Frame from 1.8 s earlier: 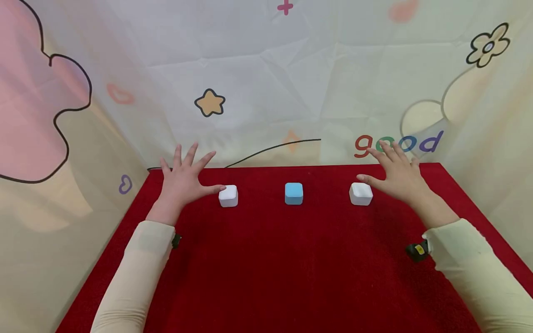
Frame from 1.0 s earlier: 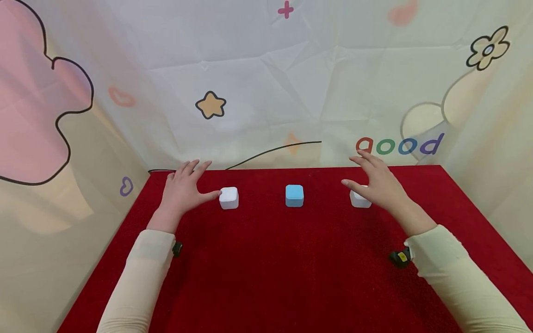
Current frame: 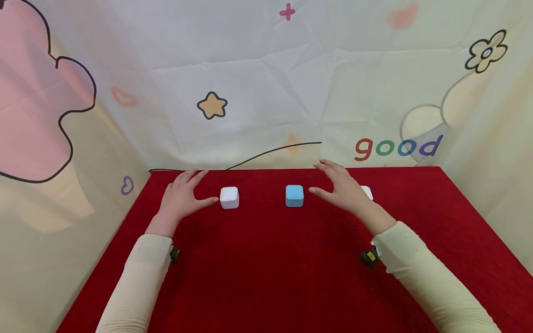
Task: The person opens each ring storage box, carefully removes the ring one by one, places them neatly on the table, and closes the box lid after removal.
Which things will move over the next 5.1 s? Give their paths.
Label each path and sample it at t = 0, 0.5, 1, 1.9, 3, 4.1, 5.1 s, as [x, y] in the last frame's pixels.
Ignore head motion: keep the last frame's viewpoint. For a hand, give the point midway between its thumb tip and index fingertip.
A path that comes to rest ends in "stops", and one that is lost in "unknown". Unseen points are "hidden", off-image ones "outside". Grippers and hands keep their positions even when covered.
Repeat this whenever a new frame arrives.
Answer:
left hand: [217, 183] [216, 187] [218, 191] [223, 194] [228, 196] [232, 196] [233, 197]
right hand: [313, 177] [292, 182] [278, 184] [264, 184] [246, 191] [242, 192] [238, 192]

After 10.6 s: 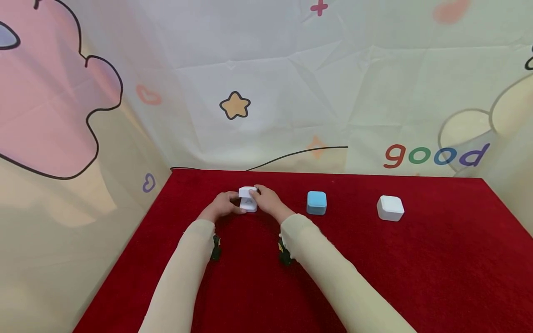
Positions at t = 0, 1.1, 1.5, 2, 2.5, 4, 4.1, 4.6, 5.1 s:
right hand: [256, 187] [257, 183] [258, 183] [258, 183] [260, 182] [260, 189] [259, 192] [257, 197] [256, 199]

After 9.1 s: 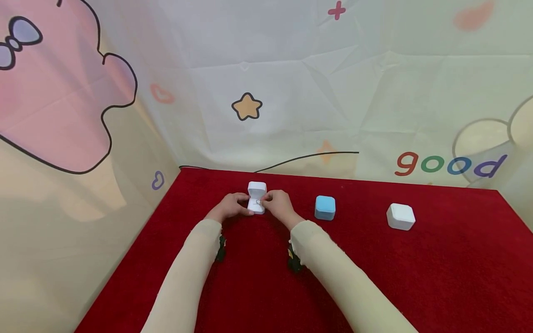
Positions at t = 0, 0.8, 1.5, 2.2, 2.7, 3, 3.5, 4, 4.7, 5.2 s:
silver ring: [258, 202] [259, 201] [259, 198] [259, 197] [258, 197] [257, 201] [254, 209] [254, 214] [251, 223] [248, 228]
right hand: [264, 200] [265, 199] [265, 196] [265, 195] [265, 196] [263, 199] [261, 209] [261, 211] [257, 220] [256, 225]

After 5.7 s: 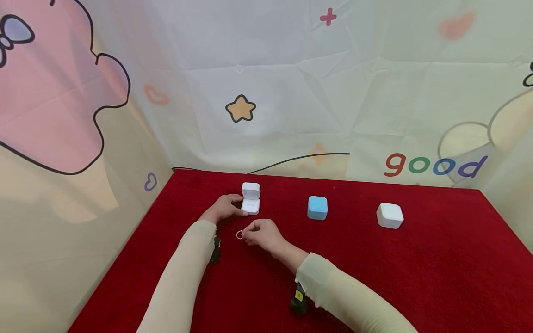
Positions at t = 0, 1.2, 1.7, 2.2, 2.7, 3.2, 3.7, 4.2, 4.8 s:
silver ring: [240, 235] [236, 246] stops
right hand: [247, 231] [243, 241] stops

